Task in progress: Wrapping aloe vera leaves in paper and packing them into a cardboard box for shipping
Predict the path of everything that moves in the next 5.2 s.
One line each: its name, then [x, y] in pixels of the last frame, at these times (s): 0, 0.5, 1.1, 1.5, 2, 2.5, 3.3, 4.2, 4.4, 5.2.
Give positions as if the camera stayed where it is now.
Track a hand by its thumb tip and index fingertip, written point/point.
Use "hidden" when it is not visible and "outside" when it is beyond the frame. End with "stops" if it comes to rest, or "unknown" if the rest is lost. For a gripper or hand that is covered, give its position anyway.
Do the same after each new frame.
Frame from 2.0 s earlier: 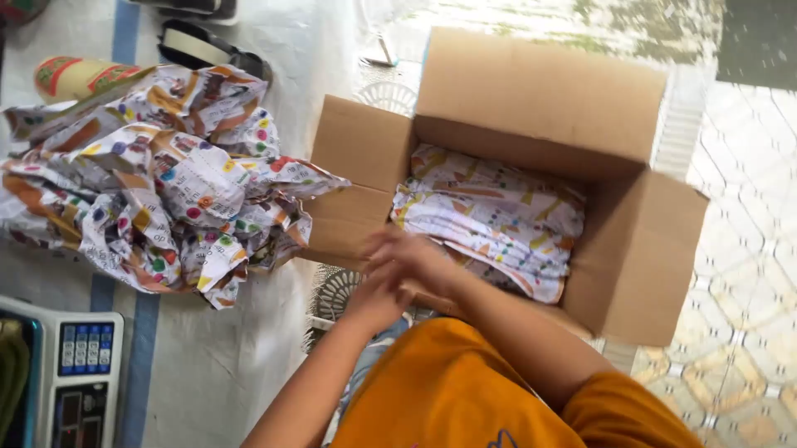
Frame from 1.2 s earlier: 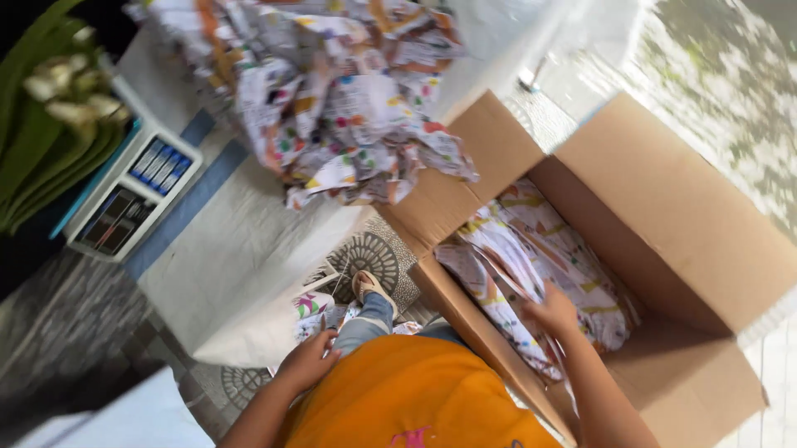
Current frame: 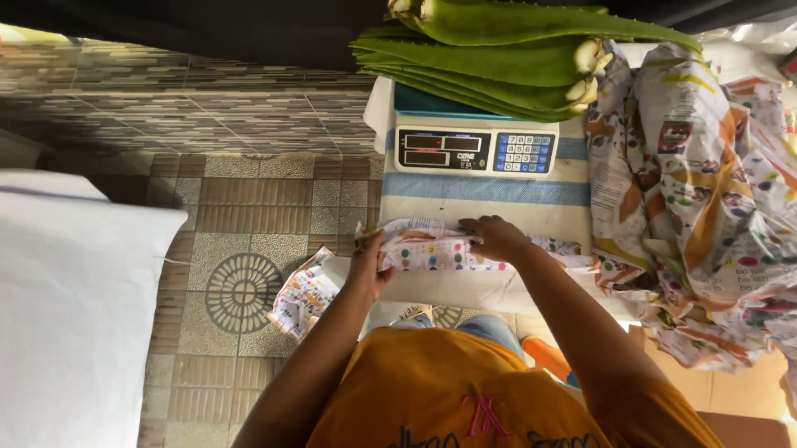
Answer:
patterned paper wrap around aloe leaves: [461, 249] [460, 235] [460, 260] [459, 253] [461, 251] [449, 252] [442, 252] [455, 240] [446, 244] [465, 235]
left hand: [387, 226]/[378, 244] [377, 212]/[357, 223] [395, 258]/[379, 241] [394, 257]/[381, 269] [384, 285]/[374, 292] [366, 302]/[354, 308] [384, 210]/[381, 198] [412, 190]/[381, 161] [404, 192]/[388, 163] [408, 133]/[386, 135]
right hand: [472, 249]/[460, 223] [500, 270]/[493, 275] [471, 261]/[471, 215] [480, 241]/[470, 207] [478, 223]/[476, 189] [468, 240]/[463, 215] [466, 259]/[468, 207] [499, 185]/[503, 188] [463, 251]/[474, 220] [509, 172]/[511, 177]

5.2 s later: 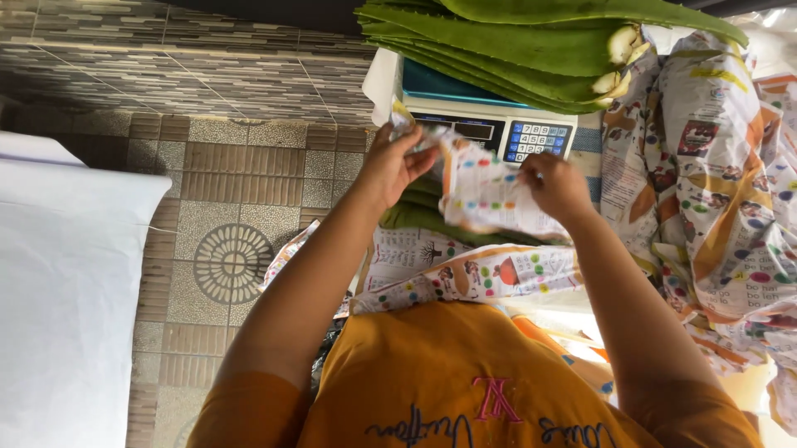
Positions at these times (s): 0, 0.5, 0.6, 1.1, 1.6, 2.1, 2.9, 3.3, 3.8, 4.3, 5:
patterned paper wrap around aloe leaves: [473, 236] [471, 230] [472, 233] [475, 261] [469, 262] [467, 261] [498, 248] stops
aloe vera leaf: [426, 190] [426, 190] [426, 190] [426, 190] [472, 206] [471, 190] [482, 195] stops
aloe vera leaf: hidden [482, 222] [482, 222] [482, 222] [482, 222] [482, 222] [489, 212] stops
aloe vera leaf: [430, 223] [430, 223] [430, 223] [430, 223] [430, 223] [462, 240] [465, 244] [465, 243] [474, 237] [480, 225] [472, 228]
left hand: [420, 127]/[393, 124] [435, 147]/[398, 94] [435, 155]/[411, 97] [514, 112]/[477, 73] [424, 212]/[433, 208] [386, 245]/[396, 237] [413, 188]/[413, 173] [433, 225]/[433, 206] [414, 226]/[427, 212] [418, 197]/[420, 187] [398, 214]/[401, 191]
right hand: [524, 171]/[525, 177] [499, 261]/[508, 226] [513, 266]/[519, 237] [528, 327]/[519, 327] [501, 240]/[497, 215] [541, 195]/[527, 189] [552, 223]/[551, 215] [541, 269]/[544, 263] [544, 262]/[552, 255] [561, 239]/[558, 236] [556, 268]/[556, 253]

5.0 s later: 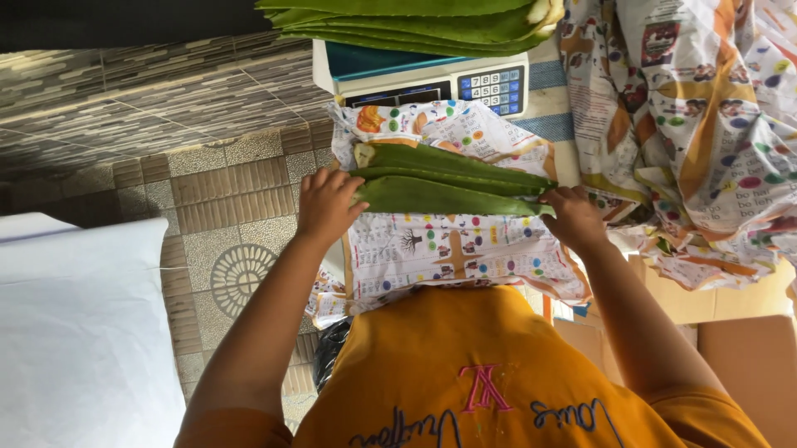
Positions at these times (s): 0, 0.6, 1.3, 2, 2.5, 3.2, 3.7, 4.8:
patterned paper wrap around aloe leaves: [455, 227] [455, 227] [455, 227] [455, 227] [455, 227] [419, 186] [451, 221] [431, 223]
aloe vera leaf: [448, 159] [448, 159] [448, 159] [448, 159] [441, 159] [430, 155] [459, 167] hidden
aloe vera leaf: [446, 174] [446, 174] [446, 174] [446, 174] [419, 173] [416, 183] [416, 183] hidden
aloe vera leaf: [446, 198] [452, 235] [450, 236] [440, 235] [437, 197] [436, 202] [461, 205] hidden
left hand: [364, 205]/[359, 181] [359, 251]/[363, 243] [357, 256]/[354, 238] [355, 250]/[346, 226] [355, 202]/[334, 189] [366, 229]/[348, 202] [415, 207]/[448, 151] [394, 259]/[388, 257]
right hand: [543, 217]/[540, 201] [556, 257]/[545, 241] [536, 259]/[518, 232] [523, 234]/[520, 223] [530, 185]/[529, 182] [495, 116]/[492, 114] [531, 150]/[528, 152] [467, 242]/[447, 238]

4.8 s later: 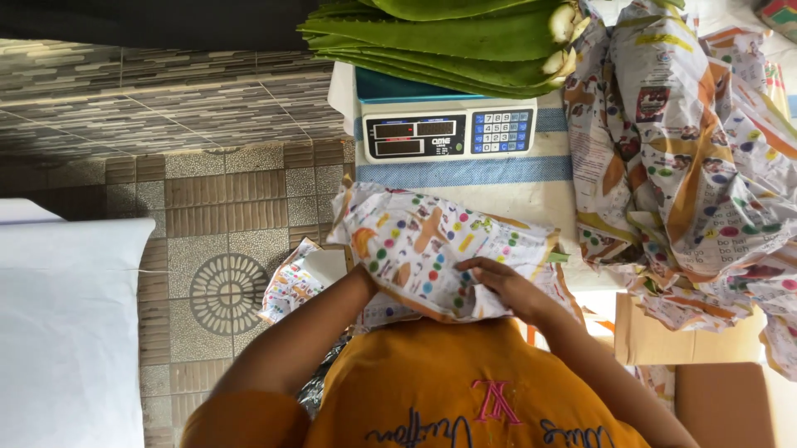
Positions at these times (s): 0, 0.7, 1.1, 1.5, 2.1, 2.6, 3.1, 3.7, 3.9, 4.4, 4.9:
patterned paper wrap around aloe leaves: [442, 249] [461, 248] [443, 257] [441, 246] [448, 266] [442, 247] [447, 227] [433, 234] [431, 237] [417, 236] [404, 233]
left hand: [398, 282]/[393, 279] [425, 220]/[447, 189] [436, 210]/[442, 208] [417, 236]/[430, 211] [424, 265]/[438, 243] [438, 220]/[441, 214] [430, 242]/[436, 237] [399, 223]/[401, 226] [394, 218]/[405, 213] [395, 231]/[393, 237] [394, 195]/[388, 228]
right hand: [474, 271]/[454, 265] [439, 288]/[426, 276] [479, 259]/[476, 213] [480, 265]/[474, 221] [461, 280]/[473, 246] [481, 247]/[465, 218] [485, 229]/[477, 187] [460, 238]/[463, 211] [442, 237]/[461, 198] [432, 251]/[454, 223] [428, 226]/[435, 228]

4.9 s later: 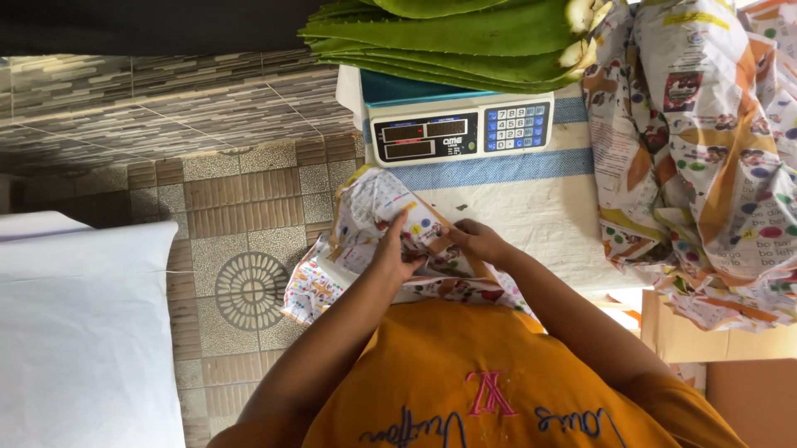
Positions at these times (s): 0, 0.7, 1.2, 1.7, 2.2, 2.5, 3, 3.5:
patterned paper wrap around aloe leaves: [417, 236] [408, 243] [445, 246] [480, 234] [483, 238] [490, 238] [487, 239] [475, 224]
left hand: [405, 201]/[402, 231] [450, 310]/[434, 275] [471, 274]/[463, 276] [489, 233]/[482, 227] [494, 228]/[484, 225] [493, 231]/[490, 221] [494, 256]/[496, 217] [426, 246]/[443, 192]
right hand: [442, 230]/[449, 229] [425, 253]/[442, 222] [428, 241]/[439, 217] [527, 240]/[531, 212] [563, 242]/[552, 233] [549, 224]/[556, 214] [504, 267]/[514, 220] [511, 234]/[496, 196]

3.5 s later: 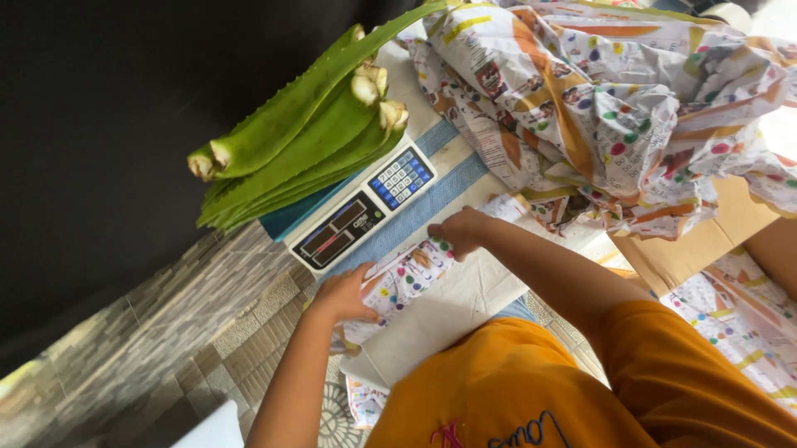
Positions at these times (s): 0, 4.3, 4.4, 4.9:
patterned paper wrap around aloe leaves: [417, 271] [396, 249] stops
paper-wrapped aloe bundle: hidden [788, 305] [770, 297] outside
left hand: [378, 320]/[371, 265] outside/[457, 447] outside/[462, 447] [536, 412]/[516, 396]
right hand: [458, 257]/[426, 234] outside [771, 287]/[769, 306] outside

